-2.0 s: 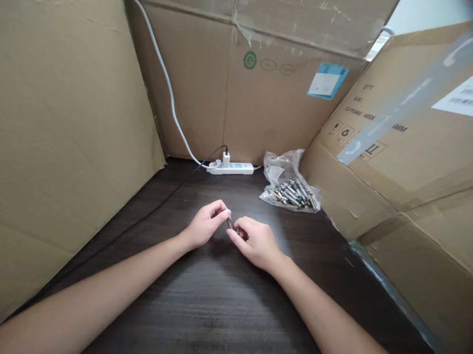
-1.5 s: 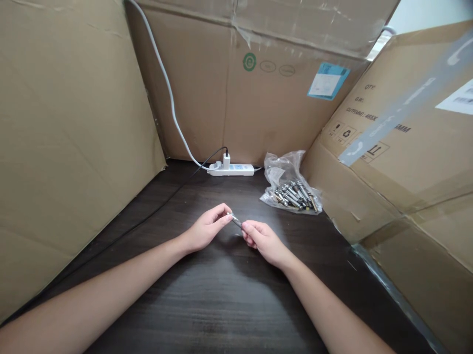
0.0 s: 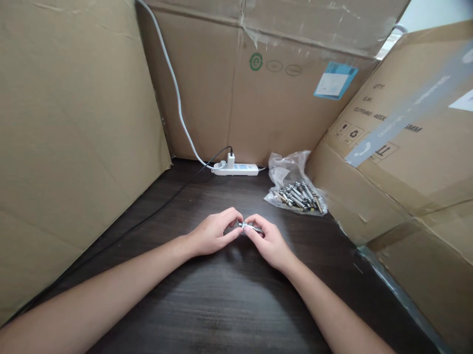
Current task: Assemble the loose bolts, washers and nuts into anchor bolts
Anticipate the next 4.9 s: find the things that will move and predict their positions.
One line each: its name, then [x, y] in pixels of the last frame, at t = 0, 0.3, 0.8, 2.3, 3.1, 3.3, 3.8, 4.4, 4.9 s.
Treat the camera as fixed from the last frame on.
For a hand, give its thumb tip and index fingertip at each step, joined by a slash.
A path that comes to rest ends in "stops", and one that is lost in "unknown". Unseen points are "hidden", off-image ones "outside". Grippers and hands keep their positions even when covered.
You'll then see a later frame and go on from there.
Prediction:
silver anchor bolt: [249, 227] [251, 228] [246, 226] [317, 195] hidden hidden hidden hidden hidden
silver threaded anchor bolt: hidden hidden hidden hidden [312, 196] [310, 195] [249, 208] [251, 222] [251, 227]
left hand: [241, 230]/[243, 226] [242, 232]/[244, 231] [236, 227]/[237, 226] [232, 221]/[235, 222] [231, 223]/[236, 223] [231, 223]/[236, 223] [231, 210]/[233, 203] [238, 226]/[243, 221] [238, 229]/[245, 225]
right hand: [245, 228]/[243, 229] [246, 227]/[246, 233] [245, 230]/[242, 234] [315, 196]/[315, 197] [310, 198]/[311, 197] [311, 195]/[311, 196] [251, 215]/[252, 218] [252, 226]/[252, 224] [245, 230]/[243, 226]

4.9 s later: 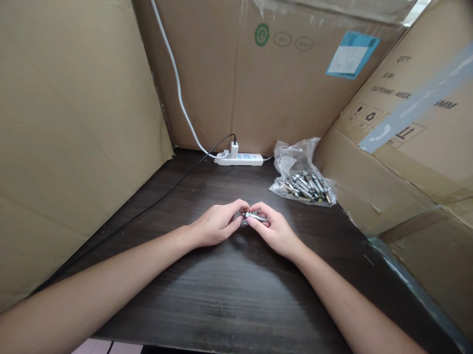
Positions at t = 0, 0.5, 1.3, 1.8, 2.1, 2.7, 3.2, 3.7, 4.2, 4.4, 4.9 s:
left hand: [241, 219]/[248, 215] [244, 218]/[249, 217] [245, 220]/[252, 219] [246, 221]/[245, 225] [244, 217]/[251, 216] [244, 218]/[250, 214] [245, 217]/[249, 221] [243, 217]/[250, 218] stops

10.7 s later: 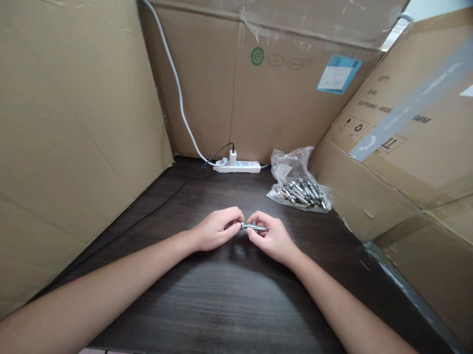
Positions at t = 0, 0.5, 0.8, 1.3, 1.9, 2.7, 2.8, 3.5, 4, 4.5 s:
silver hex nut: [242, 225] [233, 222] [231, 220] [233, 229] [230, 226] stops
left hand: [240, 225]/[241, 229] [234, 223]/[230, 228] [232, 221]/[228, 224] [231, 232]/[239, 226] [238, 226]/[238, 227] [242, 227]/[244, 223] [244, 229]/[244, 225] [241, 232]/[241, 230] [244, 229]/[243, 227] [243, 225]/[242, 224]

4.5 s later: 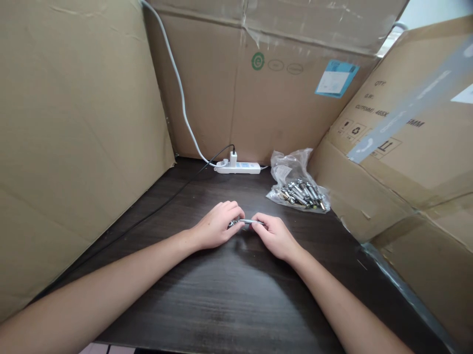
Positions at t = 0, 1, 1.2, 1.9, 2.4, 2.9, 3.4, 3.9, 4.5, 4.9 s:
silver threaded anchor bolt: [251, 222] [237, 182] [233, 175] stops
metal anchor sleeve: [243, 221] [221, 178] [220, 175] stops
silver hex nut: [230, 225] [230, 225] [230, 225] [230, 225] [230, 220] [222, 183] [223, 177] stops
thin spring washer: [234, 223] [234, 223] [234, 223] [233, 225] [231, 206] [229, 191] [228, 179] stops
flat silver washer: [240, 222] [240, 222] [240, 222] [238, 226] [236, 206] [234, 190] [232, 177] stops
silver anchor bolt: hidden hidden hidden hidden hidden hidden hidden [318, 198] [302, 199] [294, 195]
left hand: [244, 224]/[243, 224] [217, 179]/[217, 178] [217, 176]/[216, 176] [212, 190]/[215, 186] [212, 193]/[215, 190] [213, 192]/[216, 189] [213, 191]/[217, 188] [214, 189]/[218, 181] [212, 184]/[215, 186] [231, 190]/[233, 191]
right hand: [254, 225]/[250, 231] [241, 183]/[238, 182] [236, 177]/[234, 176] [241, 227]/[228, 224] [236, 237]/[226, 225] [224, 193]/[222, 185] [251, 185]/[247, 180] [313, 199]/[310, 196] [303, 202]/[303, 202] [292, 197]/[292, 197]

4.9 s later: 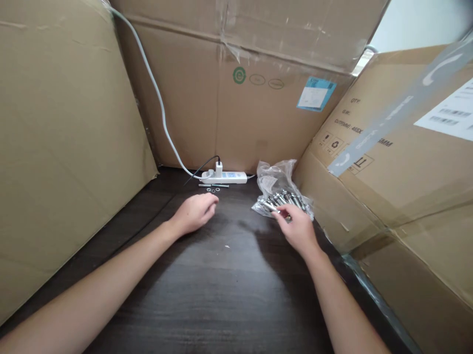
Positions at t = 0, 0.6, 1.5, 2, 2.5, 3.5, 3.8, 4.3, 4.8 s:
silver anchor bolt: [277, 210] [235, 212] [235, 218] [235, 218] [238, 219] stops
left hand: [215, 207]/[218, 206] [226, 217]/[226, 217] [229, 222]/[230, 219] [229, 219]/[228, 221] [229, 222]/[233, 219] stops
right hand: [276, 213]/[276, 212] [237, 218]/[234, 213] [233, 222]/[230, 218] [231, 223]/[229, 219] [233, 223]/[231, 221] [232, 227]/[231, 224] stops

